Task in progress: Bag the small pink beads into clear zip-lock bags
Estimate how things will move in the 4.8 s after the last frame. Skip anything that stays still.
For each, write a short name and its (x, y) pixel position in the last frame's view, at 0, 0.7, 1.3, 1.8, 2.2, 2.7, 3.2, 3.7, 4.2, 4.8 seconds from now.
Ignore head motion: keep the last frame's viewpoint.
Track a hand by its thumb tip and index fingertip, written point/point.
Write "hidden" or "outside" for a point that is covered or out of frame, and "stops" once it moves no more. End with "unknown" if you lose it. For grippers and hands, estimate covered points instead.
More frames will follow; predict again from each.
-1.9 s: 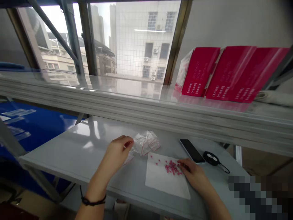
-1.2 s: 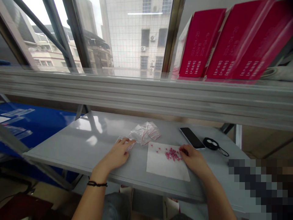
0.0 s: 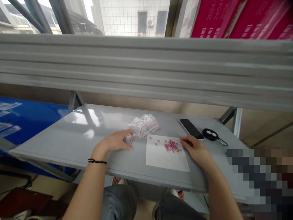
clear zip-lock bag: (129, 140) (144, 143) (150, 148) (150, 149) (149, 146) (150, 143) (152, 144) (152, 144) stops
left hand: (131, 149)/(133, 138) (152, 154)/(148, 137) (162, 158)/(155, 142) (156, 152)/(155, 139) (157, 150)/(152, 136) (155, 149)/(150, 135) (157, 151)/(153, 137) (157, 151)/(153, 137) (156, 150)/(153, 137) (159, 152)/(156, 138)
right hand: (183, 141)/(181, 142) (163, 140)/(161, 142) (157, 148)/(151, 149) (156, 149)/(155, 157) (157, 148)/(155, 154) (179, 144)/(175, 144) (184, 151)/(180, 148) (182, 150)/(178, 151) (180, 150)/(178, 151) (185, 147)/(182, 147)

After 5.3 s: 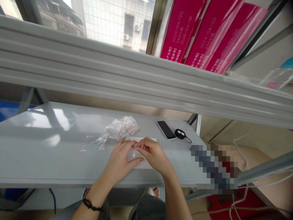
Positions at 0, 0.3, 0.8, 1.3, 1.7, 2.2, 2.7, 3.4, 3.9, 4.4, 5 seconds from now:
clear zip-lock bag: (133, 153) (133, 152) (129, 145) (121, 144) (123, 145) (123, 145) (119, 148) (118, 150) (119, 153) (123, 152) (132, 155)
left hand: (140, 157)/(138, 144) (140, 156)/(138, 144) (135, 149)/(133, 138) (125, 142)/(126, 136) (128, 146)/(128, 137) (128, 145)/(128, 138) (117, 139)/(125, 137) (115, 133)/(126, 137) (125, 141)/(128, 139) (125, 141)/(129, 139) (129, 148)/(130, 150)
right hand: (137, 148)/(136, 148) (137, 148)/(134, 148) (152, 142)/(148, 141) (156, 151)/(152, 150) (156, 150)/(153, 150) (155, 149)/(153, 150) (157, 147)/(154, 149) (156, 147)/(154, 149) (155, 148)/(153, 150) (154, 148)/(153, 148) (139, 148)/(138, 152)

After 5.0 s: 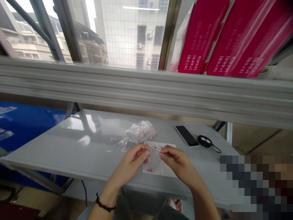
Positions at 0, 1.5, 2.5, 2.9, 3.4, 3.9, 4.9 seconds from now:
clear zip-lock bag: (152, 160) (151, 165) (151, 163) (89, 152) (93, 142) stops
clear zip-lock bag: (119, 144) (119, 144) (119, 144) (119, 144) (119, 144) (122, 145) (129, 143)
left hand: (149, 152)/(150, 154) (150, 157)/(150, 162) (140, 152)/(138, 160) (87, 147)/(88, 147) (89, 132)/(91, 126) (126, 151)/(126, 137) (134, 149)/(133, 136)
right hand: (160, 154)/(158, 158) (152, 158)/(154, 165) (164, 155)/(167, 161) (184, 152)/(182, 152) (175, 155)/(172, 155) (176, 156)/(173, 158) (172, 152)/(171, 154)

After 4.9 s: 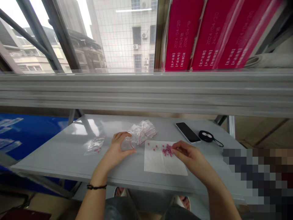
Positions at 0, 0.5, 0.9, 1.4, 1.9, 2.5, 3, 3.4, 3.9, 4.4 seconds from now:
clear zip-lock bag: (128, 144) (145, 153) (142, 151) (140, 151) stops
left hand: (134, 149)/(132, 137) (152, 159)/(150, 145) (150, 155)/(145, 143) (148, 157)/(144, 145) (146, 155)/(142, 142) stops
right hand: (172, 149)/(171, 151) (152, 150)/(148, 150) (172, 142)/(167, 141) (175, 149)/(171, 150) (177, 153)/(173, 155) (178, 153)/(174, 155) (178, 153)/(175, 156) (176, 153)/(171, 152) (176, 153)/(172, 154) (175, 154)/(172, 155)

